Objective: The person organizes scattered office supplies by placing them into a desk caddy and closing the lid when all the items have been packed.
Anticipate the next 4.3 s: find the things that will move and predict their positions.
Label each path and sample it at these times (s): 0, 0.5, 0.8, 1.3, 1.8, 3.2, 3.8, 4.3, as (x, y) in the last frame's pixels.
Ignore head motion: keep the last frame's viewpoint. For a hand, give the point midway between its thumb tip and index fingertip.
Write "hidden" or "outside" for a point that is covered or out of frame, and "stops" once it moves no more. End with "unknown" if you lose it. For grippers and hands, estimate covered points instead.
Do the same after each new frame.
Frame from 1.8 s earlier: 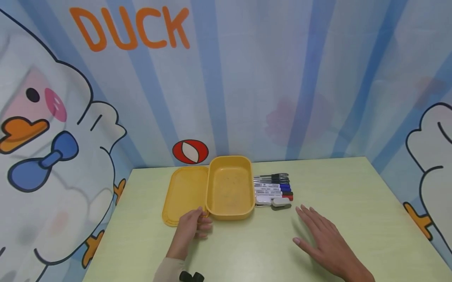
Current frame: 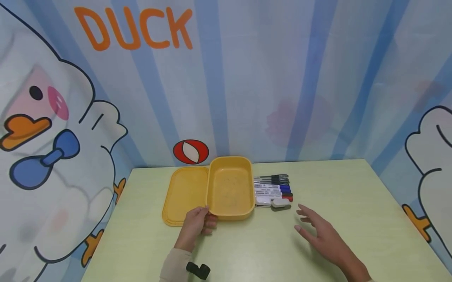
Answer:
right hand: (289, 208) (290, 204) (290, 204) (290, 202) (289, 202) (287, 198) (286, 196) (284, 196)

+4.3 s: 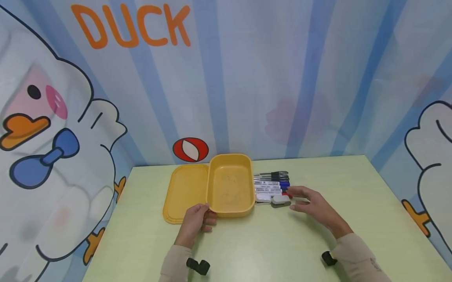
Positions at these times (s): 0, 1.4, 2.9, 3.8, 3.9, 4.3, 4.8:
small white and grey stapler: (281, 201) (281, 201) (281, 203) (283, 199) (284, 198) (281, 194) (278, 191)

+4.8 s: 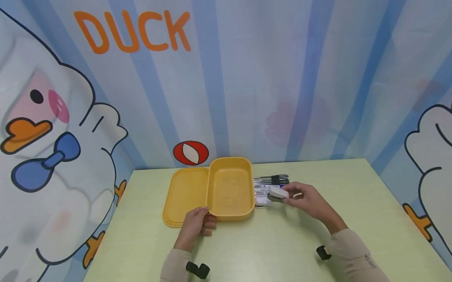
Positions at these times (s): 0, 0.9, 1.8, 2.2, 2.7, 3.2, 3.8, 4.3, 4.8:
small white and grey stapler: (278, 194) (272, 190) (263, 187) (258, 185) (253, 183) (249, 181) (242, 180) (237, 178) (231, 175)
right hand: (277, 191) (272, 187) (263, 184) (260, 182) (254, 181) (250, 180) (244, 177) (238, 176) (232, 173)

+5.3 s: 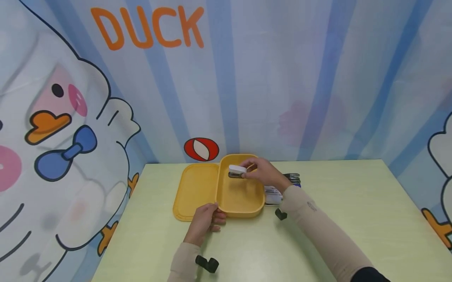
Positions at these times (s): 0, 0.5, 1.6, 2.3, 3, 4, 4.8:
right hand: (239, 170) (236, 167) (235, 165) (234, 166) (235, 167) (240, 157) (247, 170)

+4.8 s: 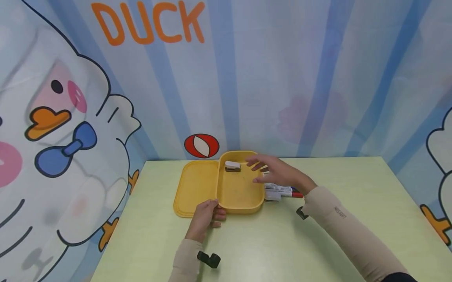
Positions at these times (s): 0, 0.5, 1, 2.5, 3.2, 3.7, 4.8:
right hand: (246, 168) (257, 176) (264, 182) (272, 191) (273, 194) stops

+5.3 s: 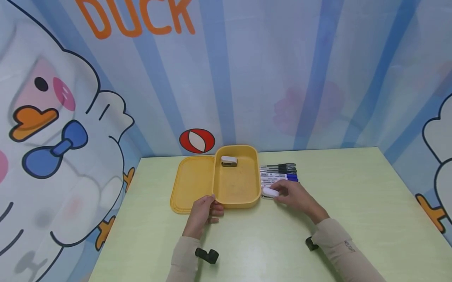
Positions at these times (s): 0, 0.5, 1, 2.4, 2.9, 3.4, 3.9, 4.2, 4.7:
small pale lilac stapler: (270, 193) (271, 193) (274, 191) (265, 175) (256, 172) (248, 167) (244, 164) stops
right hand: (268, 190) (269, 190) (272, 187) (263, 172) (255, 170) (248, 166) (243, 163) stops

